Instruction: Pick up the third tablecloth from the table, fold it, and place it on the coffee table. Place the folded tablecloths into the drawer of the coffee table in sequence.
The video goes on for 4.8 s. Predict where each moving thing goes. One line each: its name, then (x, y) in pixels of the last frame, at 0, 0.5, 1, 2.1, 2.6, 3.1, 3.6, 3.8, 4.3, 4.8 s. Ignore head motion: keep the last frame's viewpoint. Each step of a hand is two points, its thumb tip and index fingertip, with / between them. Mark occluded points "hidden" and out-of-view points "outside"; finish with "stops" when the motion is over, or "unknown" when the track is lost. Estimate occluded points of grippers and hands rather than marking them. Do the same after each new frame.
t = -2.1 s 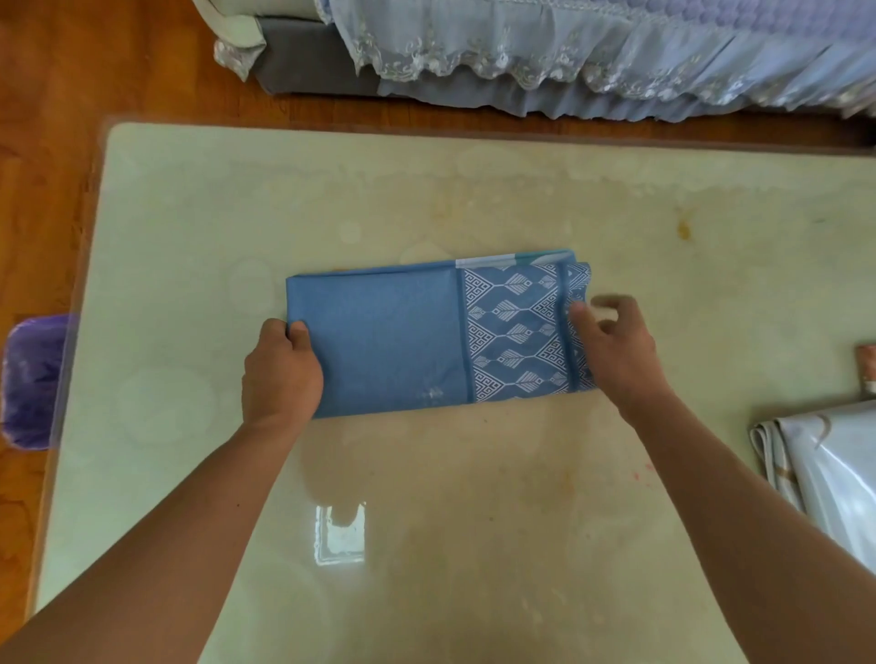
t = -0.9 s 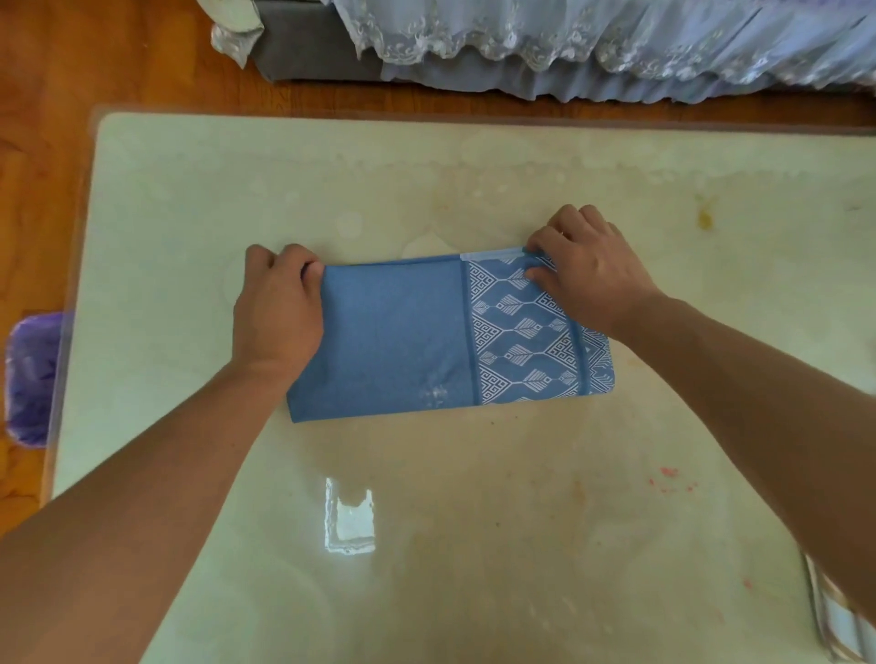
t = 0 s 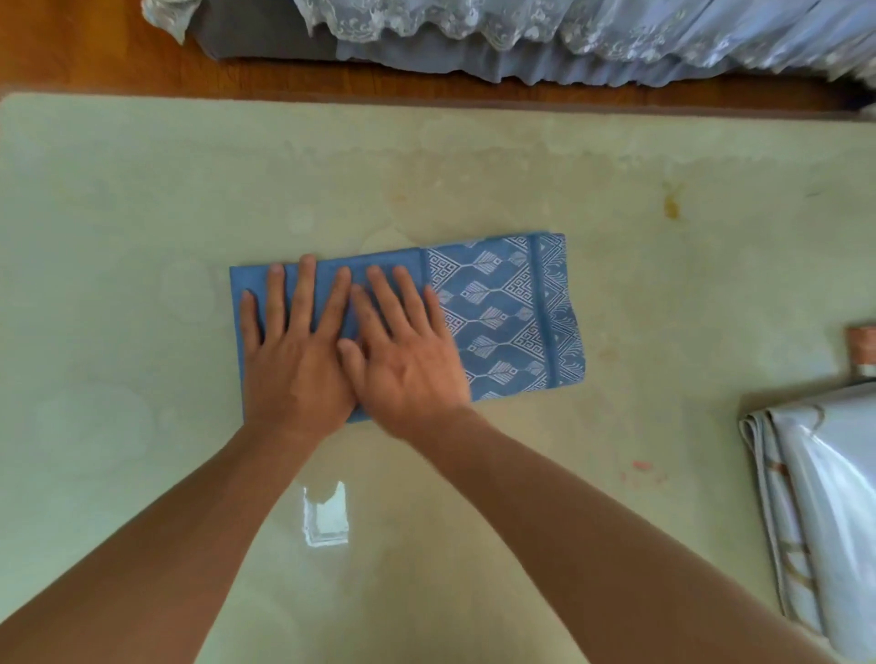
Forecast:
blue patterned tablecloth: (408, 329) (414, 332) (403, 335) (506, 587) (522, 596) (510, 594) (511, 611) outside stops
white wooden drawer with metal knob: hidden hidden hidden hidden hidden (374, 660) (374, 660) (374, 660) (334, 633) outside
left hand: (354, 338)/(335, 277) (359, 331)/(330, 278) (291, 294)/(304, 307) (446, 591)/(435, 517) (450, 566)/(431, 495) (460, 560)/(436, 493) (396, 554)/(356, 495) outside (333, 661)/(328, 626) outside
right hand: (347, 345)/(360, 294) (512, 283)/(542, 230) (515, 282)/(549, 230) (574, 549)/(605, 490) (526, 526)/(558, 466) (575, 523)/(611, 466) (649, 541)/(686, 493) outside/(603, 637) outside outside

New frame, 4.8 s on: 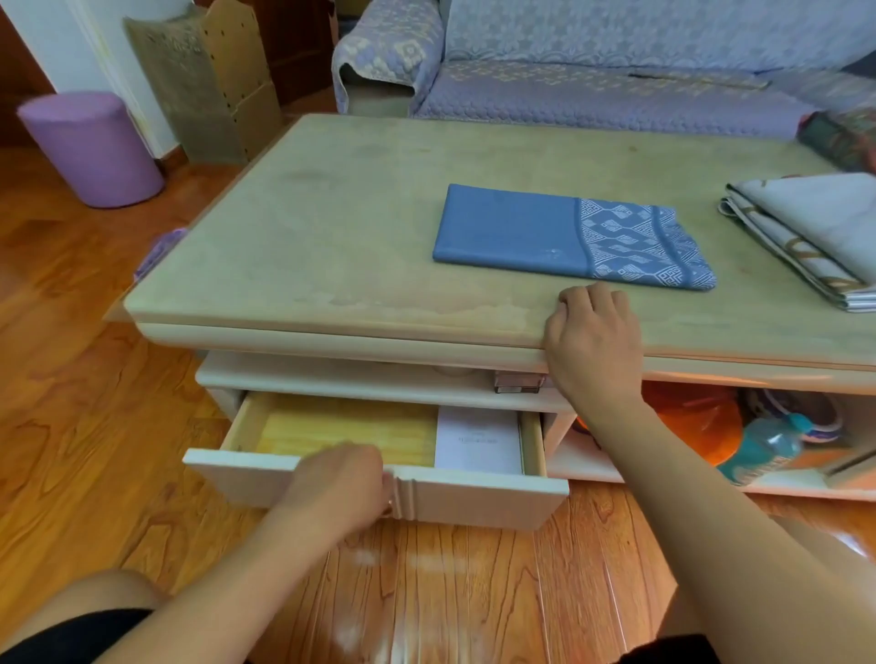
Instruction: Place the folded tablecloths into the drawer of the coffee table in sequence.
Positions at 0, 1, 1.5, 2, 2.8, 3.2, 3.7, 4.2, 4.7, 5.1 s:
white marble-print tablecloth: (814, 230) (814, 230) outside outside (660, 46) (447, 263) (436, 290) (397, 399) (426, 455) (420, 483)
white wooden drawer with metal knob: (383, 472) (470, 434) stops
left hand: (387, 459)/(380, 471) (579, 262)/(575, 238) (581, 288)/(573, 254) (577, 289)/(572, 253) (551, 66)/(548, 70) (296, 238)/(378, 242) (357, 303)/(341, 268) (263, 420)/(227, 328) (343, 424)/(355, 415) (332, 434)/(352, 431)
right hand: (574, 308)/(574, 310) (748, 280)/(754, 266) (837, 266)/(836, 219) outside outside (402, 334)/(425, 321) (489, 241)/(506, 233) (446, 394)/(415, 355) (460, 358)/(443, 372) (523, 484)/(489, 448)

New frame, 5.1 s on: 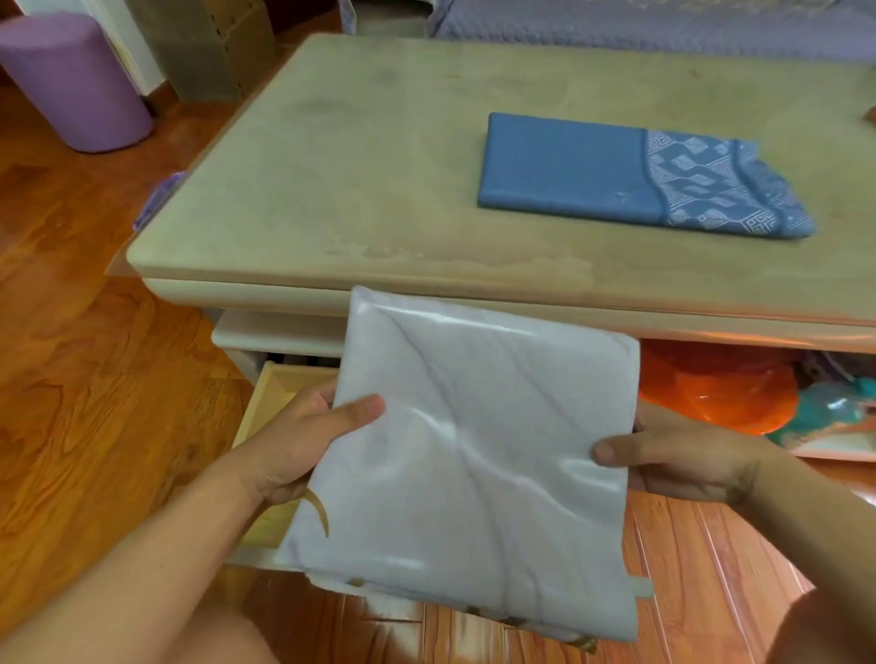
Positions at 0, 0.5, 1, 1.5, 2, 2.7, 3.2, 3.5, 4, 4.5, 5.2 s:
blue patterned tablecloth: (639, 175) (639, 175) (639, 175) (639, 175) (639, 175) (639, 175) (639, 175) (639, 175) (639, 175) (644, 171) (408, 394)
white marble-print tablecloth: (479, 459) (501, 454) (493, 446) (514, 456) (485, 494) (464, 420) (381, 443) (386, 435) (381, 429) (380, 432) hidden
left hand: (378, 404)/(396, 399) (380, 426)/(397, 357) (407, 430)/(421, 436) (416, 437)/(433, 418) (392, 446)/(416, 461) (368, 400)/(377, 384) (310, 422)/(297, 385) (378, 475)/(380, 417) (359, 445)/(381, 416) (354, 454)/(323, 431) (276, 393)/(309, 425)
right hand: (601, 462)/(550, 419) (595, 454)/(570, 409) (578, 425)/(557, 411) (607, 416)/(575, 399) (588, 473)/(551, 476) (587, 369)/(513, 397) (422, 461)/(437, 452) (419, 448)/(442, 391) (416, 307)/(410, 301) (550, 187)/(540, 163) (320, 497)/(314, 462)

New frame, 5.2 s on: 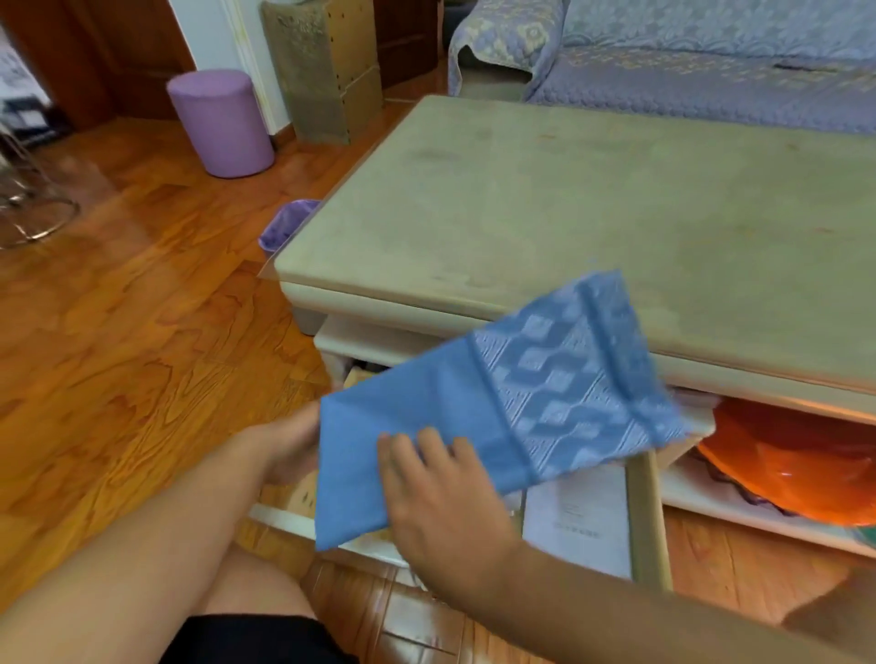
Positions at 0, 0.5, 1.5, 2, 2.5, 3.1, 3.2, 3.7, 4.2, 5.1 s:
blue patterned tablecloth: (486, 413) (460, 478) (591, 471) stops
white and brown cartoon-print tablecloth: outside outside outside outside outside outside (848, 276) (499, 435) (493, 445) hidden
white wooden drawer with metal knob: (513, 520) (513, 520) (513, 520) (513, 520) (513, 520) (513, 520) (513, 520) (513, 520) (513, 520) (516, 433)
left hand: (366, 394)/(390, 428) (358, 445)/(350, 397) (627, 338)/(631, 346) (855, 304)/(816, 295) (843, 307)/(811, 300) (769, 196)/(735, 208) (663, 215)/(664, 223) (366, 433)/(371, 411) (433, 449)/(434, 406) (480, 453)/(471, 426)
right hand: (406, 489)/(400, 459) (486, 465)/(489, 432) (656, 308)/(637, 319) outside outside outside outside (617, 510)/(573, 473) (532, 511)/(532, 444) (555, 502)/(544, 473)

